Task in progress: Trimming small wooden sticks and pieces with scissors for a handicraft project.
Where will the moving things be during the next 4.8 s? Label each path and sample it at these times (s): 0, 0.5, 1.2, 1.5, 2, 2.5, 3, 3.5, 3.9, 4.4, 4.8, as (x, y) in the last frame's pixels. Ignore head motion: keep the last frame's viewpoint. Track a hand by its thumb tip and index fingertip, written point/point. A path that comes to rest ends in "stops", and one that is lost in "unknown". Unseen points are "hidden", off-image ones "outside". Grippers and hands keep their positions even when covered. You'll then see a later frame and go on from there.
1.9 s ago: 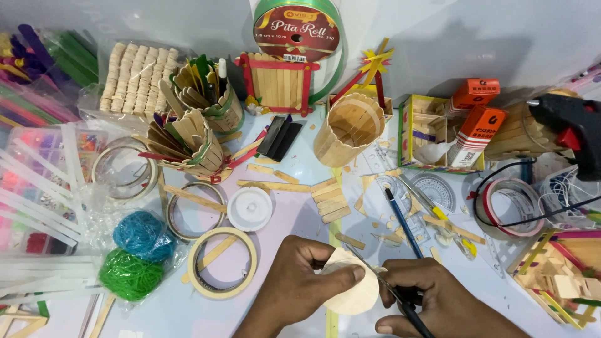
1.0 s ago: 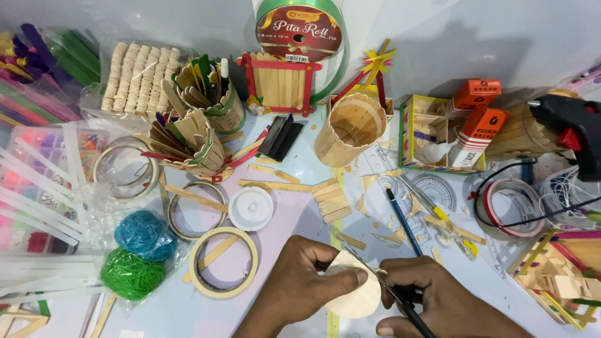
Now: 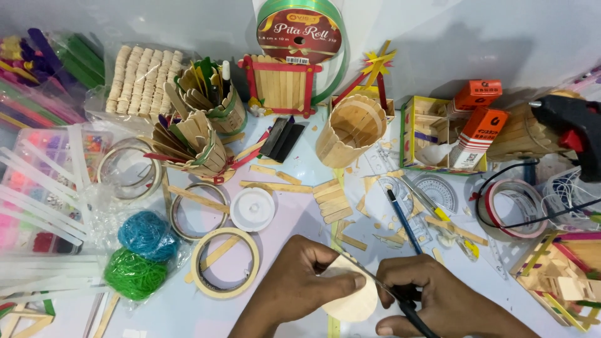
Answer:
black-handled scissors: (391, 292) (384, 280) (388, 284) (391, 284) (391, 284) (391, 283) (392, 286) stops
round wooden craft-stick piece: (349, 290) (343, 258) (345, 266) (346, 265) (348, 268) (347, 267) (348, 273) (351, 277) stops
left hand: (359, 279)/(325, 285) (357, 246)/(357, 257) (362, 253)/(353, 271) (364, 254)/(354, 272) (366, 257)/(354, 273) (361, 251)/(356, 271) (365, 258)/(355, 274) (368, 264)/(368, 279) (368, 265)/(367, 271) (363, 259)/(364, 268) (362, 262)/(369, 262)
right hand: (374, 326)/(388, 309) (359, 306)/(372, 288) (365, 310)/(380, 294) (367, 310)/(377, 293) (368, 309)/(383, 294) (367, 310)/(380, 292) (367, 312)/(382, 296) (371, 315)/(380, 297) (372, 317)/(383, 300) stops

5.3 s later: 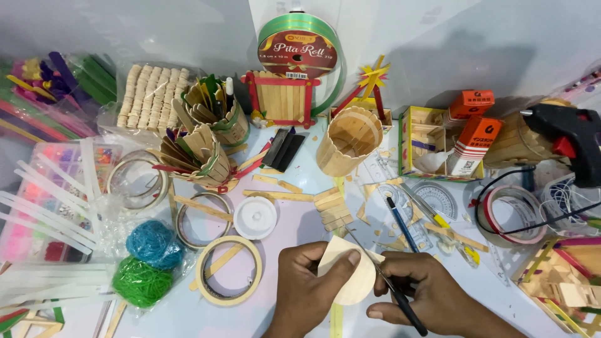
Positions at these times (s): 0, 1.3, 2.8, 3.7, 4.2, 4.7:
black-handled scissors: (389, 284) (390, 289) (378, 275) (383, 274) (382, 281) (381, 281)
round wooden craft-stick piece: (348, 272) (348, 277) (337, 259) stops
right hand: (367, 311)/(382, 296) (369, 318)/(378, 300) (361, 310)/(376, 266) (365, 304)/(375, 289) (367, 310)/(367, 292) (360, 313)/(377, 294)

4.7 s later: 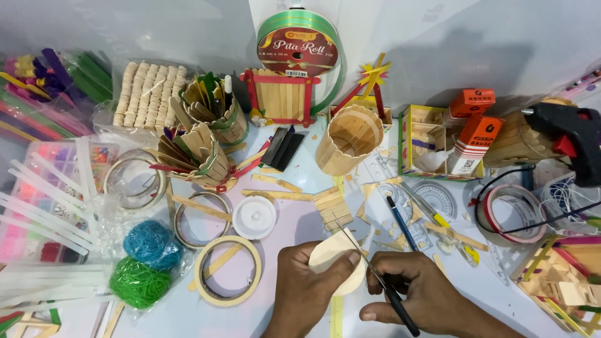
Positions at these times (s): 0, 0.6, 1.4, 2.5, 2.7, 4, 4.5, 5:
left hand: (357, 253)/(354, 265) (355, 250)/(340, 276) (360, 259)/(346, 277) (363, 262)/(353, 278) (359, 254)/(352, 275) (353, 250)/(346, 270) (355, 251)/(348, 271) (359, 255)/(359, 266)

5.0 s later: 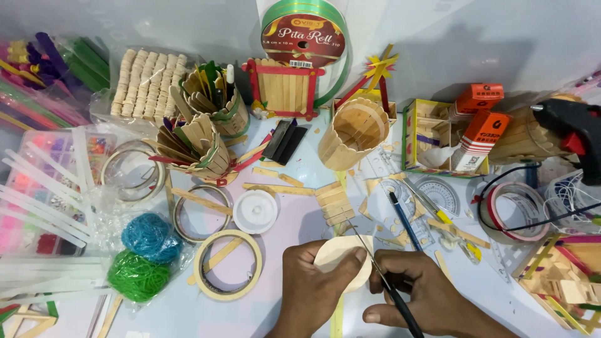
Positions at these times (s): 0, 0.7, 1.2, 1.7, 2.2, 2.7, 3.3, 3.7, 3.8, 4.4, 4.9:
left hand: (363, 251)/(362, 263) (365, 253)/(361, 265) (366, 257)/(357, 274) (360, 250)/(355, 268) (358, 248)/(352, 268) (355, 248)/(348, 272) (357, 249)/(344, 273) (357, 248)/(344, 274) (357, 249)/(343, 274) (361, 256)/(351, 276) (360, 252)/(357, 268)

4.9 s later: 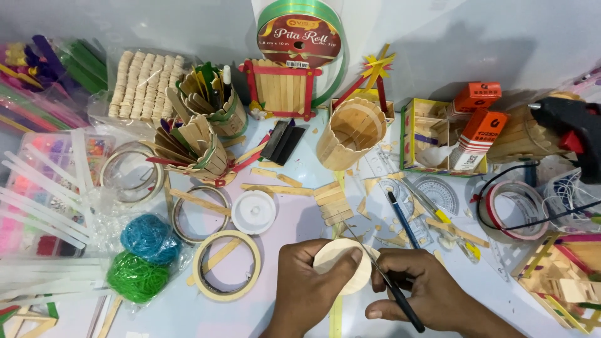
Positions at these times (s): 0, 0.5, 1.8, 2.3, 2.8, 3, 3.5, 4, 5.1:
black-handled scissors: (386, 280) (387, 282) (391, 282) (390, 283) (391, 256) (395, 248) (411, 251) (401, 248) (392, 270)
round wooden craft-stick piece: (343, 267) (344, 272) (346, 275) (346, 272) (340, 258) (333, 242) (349, 272) (353, 259) (348, 273)
left hand: (358, 251)/(355, 268) (360, 256)/(360, 267) (362, 262)/(355, 277) (362, 259)/(357, 273) (343, 236)/(337, 263) (318, 222)/(308, 258) (365, 255)/(349, 227) (354, 247)/(354, 236) (367, 266)/(362, 257)
right hand: (367, 312)/(382, 292) (366, 316)/(383, 296) (375, 319)/(382, 298) (374, 317)/(383, 298) (374, 291)/(389, 261) (383, 276)/(404, 250) (384, 276)/(393, 254) (374, 269)/(387, 250) (384, 290)/(393, 267)

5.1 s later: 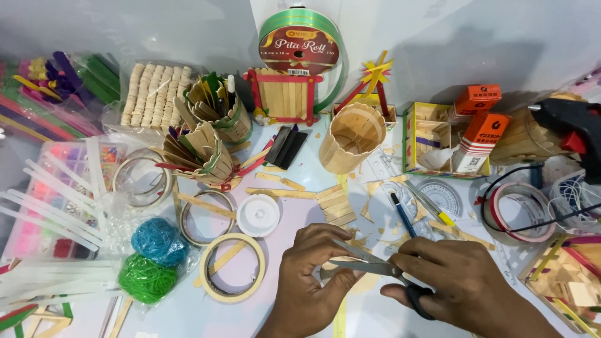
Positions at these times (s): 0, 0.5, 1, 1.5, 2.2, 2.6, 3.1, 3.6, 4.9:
black-handled scissors: (391, 270) (396, 274) (396, 251) (391, 253) (402, 289) (402, 289) (402, 289) (402, 289) hidden
round wooden craft-stick piece: (346, 272) (352, 282) (335, 255) (329, 238) (355, 242) (372, 244) (356, 232) (351, 232) (356, 241)
left hand: (364, 265)/(360, 257) (366, 267)/(364, 260) (327, 233)/(333, 232) (315, 224)/(318, 212) (333, 236)/(335, 231) (340, 245)/(349, 242) (339, 238)/(343, 239) (339, 235)/(343, 235) (345, 239)/(350, 239)
right hand: (383, 290)/(392, 268) (391, 312)/(389, 275) (385, 290)/(392, 258) (401, 285)/(395, 244) (365, 252)/(377, 258) (401, 264)/(398, 250) (383, 243)/(383, 213) (368, 249)/(372, 221) (361, 259)/(367, 208)

